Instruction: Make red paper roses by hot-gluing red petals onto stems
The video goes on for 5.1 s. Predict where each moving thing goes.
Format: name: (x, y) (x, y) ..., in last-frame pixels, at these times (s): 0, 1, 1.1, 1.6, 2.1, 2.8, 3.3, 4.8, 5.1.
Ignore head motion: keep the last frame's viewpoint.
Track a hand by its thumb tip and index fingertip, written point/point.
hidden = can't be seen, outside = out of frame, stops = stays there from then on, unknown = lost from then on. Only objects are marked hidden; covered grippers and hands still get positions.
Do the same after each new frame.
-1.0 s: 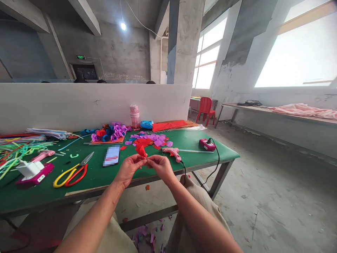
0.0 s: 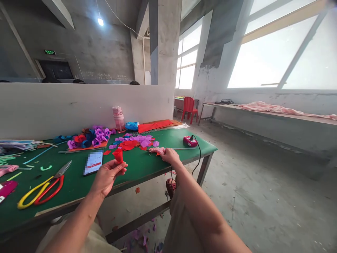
red paper rose on a thin stem: (118, 155) (108, 153) (108, 153) (111, 154) (113, 153) (113, 154) stops
pink hot glue gun with long glue stick: (159, 151) (134, 152) (133, 154) (133, 155) (133, 156) (133, 156) (133, 157) (136, 156) (136, 156)
left hand: (126, 164)/(124, 165) (119, 159)/(116, 161) (120, 160)/(117, 161) (122, 160)/(119, 163) (123, 161)/(119, 164) stops
right hand: (160, 153)/(163, 154) (137, 160)/(135, 156) (136, 163)/(133, 159) (137, 164)/(134, 159) (137, 164)/(135, 159) (137, 165)/(136, 159) (137, 165)/(135, 158) (139, 164)/(140, 162) (139, 163)/(139, 161)

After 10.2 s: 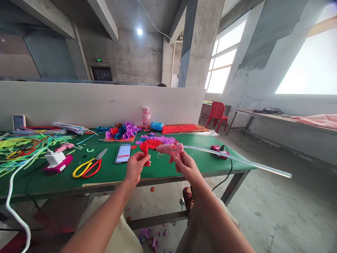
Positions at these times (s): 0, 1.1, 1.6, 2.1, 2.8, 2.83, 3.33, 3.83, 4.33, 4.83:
red paper rose on a thin stem: (144, 148) (139, 153) (146, 157) (148, 151) (146, 137) (146, 135) (144, 129) (144, 130) (142, 129) (145, 131)
pink hot glue gun with long glue stick: (173, 150) (177, 153) (182, 154) stops
red paper petal: hidden hidden hidden hidden hidden hidden hidden hidden (154, 149) (153, 160)
left hand: (151, 155)/(147, 158) (145, 159)/(144, 161) (155, 165)/(156, 165) (154, 162)/(153, 163) (152, 149)/(151, 152) (153, 146)/(151, 149) (148, 138)/(148, 141) (148, 140)/(148, 143) (146, 139)/(145, 141) unknown
right hand: (173, 156)/(171, 158) (173, 154)/(172, 156) (155, 169)/(155, 173) (152, 167)/(153, 172) (168, 172)/(166, 177) (171, 168)/(169, 172) (169, 135)/(168, 136) (156, 146)/(155, 144) (154, 149)/(156, 150) (157, 159)/(156, 161)

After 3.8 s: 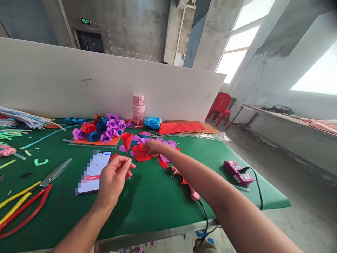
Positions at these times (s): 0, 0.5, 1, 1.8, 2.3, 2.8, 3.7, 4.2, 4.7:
red paper rose on a thin stem: (127, 141) (124, 138) (128, 143) (136, 151) (152, 159) (160, 169) (158, 170) (158, 167) (152, 169)
red paper petal: hidden (142, 172) (140, 187) (148, 180) (149, 187) (159, 192) (155, 209) (150, 195) (147, 194)
right hand: (148, 157)/(146, 153) (142, 173)/(146, 174) (147, 188)/(145, 189) (151, 181)/(150, 184) (153, 184)/(153, 187) (160, 193)/(159, 190) (159, 205)/(159, 203) (191, 186)/(196, 189) (198, 190)/(195, 193)

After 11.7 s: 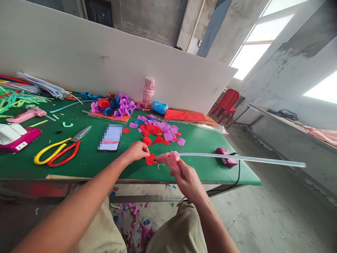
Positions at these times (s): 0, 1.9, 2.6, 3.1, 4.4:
red paper rose on a thin stem: (157, 141) (140, 129) (155, 146) (144, 126) (148, 134)
pink hot glue gun with long glue stick: (170, 160) (191, 150) (192, 155) stops
red paper petal: (151, 160) (141, 156) (146, 168) (163, 145) (157, 137)
left hand: (148, 155)/(149, 157) (139, 151)/(135, 149) (150, 162)/(144, 162) (142, 140)/(138, 142) (149, 151)/(146, 151)
right hand: (172, 166)/(172, 171) (191, 151)/(191, 155) (150, 164)/(150, 168) (167, 147)/(167, 148) (163, 142)/(161, 147)

